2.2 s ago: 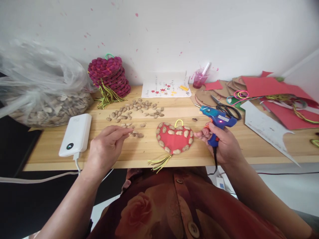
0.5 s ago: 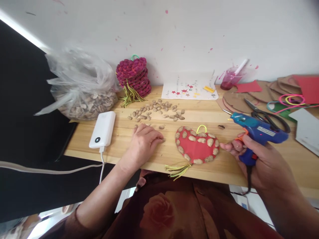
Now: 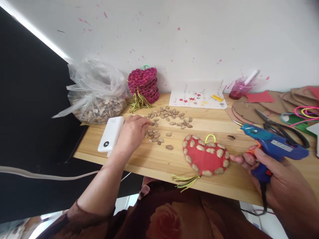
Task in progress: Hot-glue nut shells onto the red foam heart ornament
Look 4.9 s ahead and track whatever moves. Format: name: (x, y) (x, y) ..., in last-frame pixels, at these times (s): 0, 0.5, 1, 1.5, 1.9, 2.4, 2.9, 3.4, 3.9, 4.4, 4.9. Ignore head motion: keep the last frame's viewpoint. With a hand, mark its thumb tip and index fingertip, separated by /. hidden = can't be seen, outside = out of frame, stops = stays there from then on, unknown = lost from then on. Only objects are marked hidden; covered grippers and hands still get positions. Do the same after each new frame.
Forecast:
tan nut shell: hidden hidden hidden hidden hidden (203, 152) (212, 161) (217, 161) stops
left hand: (147, 124)/(151, 124) (155, 123)/(160, 124) (156, 123)/(158, 125) (158, 125)/(158, 128) (158, 126)/(158, 128) (201, 147)/(200, 151) (211, 156)/(209, 160) (217, 158)/(212, 161) (217, 158)/(213, 160) (192, 142)/(186, 145) (183, 141)/(186, 139)

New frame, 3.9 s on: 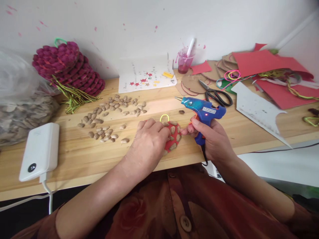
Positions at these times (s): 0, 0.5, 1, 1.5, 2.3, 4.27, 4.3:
left hand: (168, 135)/(167, 138) (141, 129)/(138, 133) (132, 131)/(137, 127) (146, 136)/(150, 137) (143, 131)/(144, 132) (98, 122)/(100, 122) (99, 122)/(101, 122)
right hand: (191, 119)/(194, 122) (191, 118)/(193, 124) (190, 119)/(192, 121) (189, 118)/(192, 122) (190, 119)/(192, 122) (184, 123)/(192, 122) (184, 123)/(192, 122)

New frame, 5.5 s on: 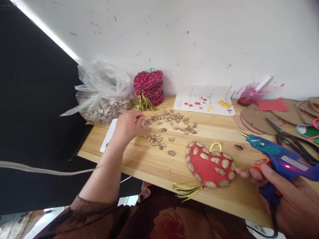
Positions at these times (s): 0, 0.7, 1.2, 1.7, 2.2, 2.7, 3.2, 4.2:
left hand: (144, 117)/(145, 119) (145, 120)/(149, 118) (147, 126)/(151, 124) (150, 138)/(153, 137) (157, 155)/(157, 160) (151, 153)/(157, 151) (157, 151)/(158, 152) (217, 171)/(213, 170)
right hand: (253, 163)/(259, 167) (252, 161)/(257, 165) (260, 165)/(261, 166) (259, 165)/(261, 167) (254, 164)/(261, 166) (252, 164)/(261, 166) (256, 163)/(261, 167) (260, 164)/(261, 167)

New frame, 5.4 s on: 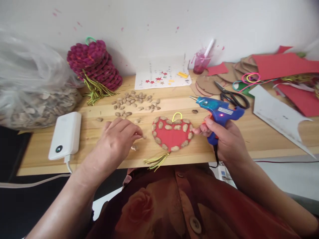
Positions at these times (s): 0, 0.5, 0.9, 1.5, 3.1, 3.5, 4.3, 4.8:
large tan nut shell: (144, 137) (139, 143) (135, 147) stops
left hand: (141, 135)/(141, 137) (181, 134)/(181, 132) (184, 134)/(183, 132) (154, 118)/(153, 121) (112, 123)/(116, 123) (114, 116)/(120, 115) (128, 115)/(126, 118) (128, 117)/(132, 114)

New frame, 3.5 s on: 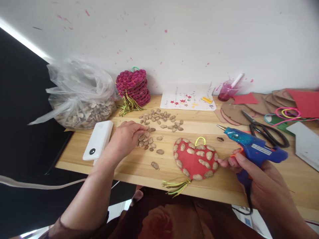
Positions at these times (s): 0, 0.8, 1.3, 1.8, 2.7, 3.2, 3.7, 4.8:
tan nut shell: hidden hidden hidden hidden hidden hidden (175, 118) (189, 158)
left hand: (141, 130)/(145, 130) (152, 131)/(149, 133) (151, 133)/(155, 130) (140, 122)/(143, 124) (164, 119)/(166, 119) (168, 119)/(169, 120) (171, 117)/(172, 118) (187, 156)/(184, 158)
right hand: (231, 153)/(235, 156) (238, 156)/(237, 156) (231, 154)/(235, 156) unknown

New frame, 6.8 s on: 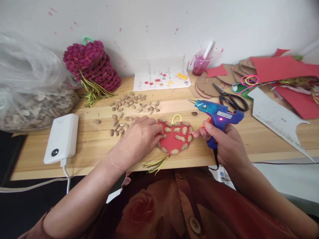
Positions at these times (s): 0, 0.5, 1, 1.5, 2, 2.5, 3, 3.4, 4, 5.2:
left hand: (161, 134)/(161, 136) (154, 132)/(150, 135) (140, 140)/(136, 146) (132, 148)/(138, 142) (144, 150)/(143, 152) (148, 145)/(152, 142) (151, 141)/(154, 142) (151, 138)/(154, 138) (160, 135)/(162, 136) (151, 129)/(151, 131)

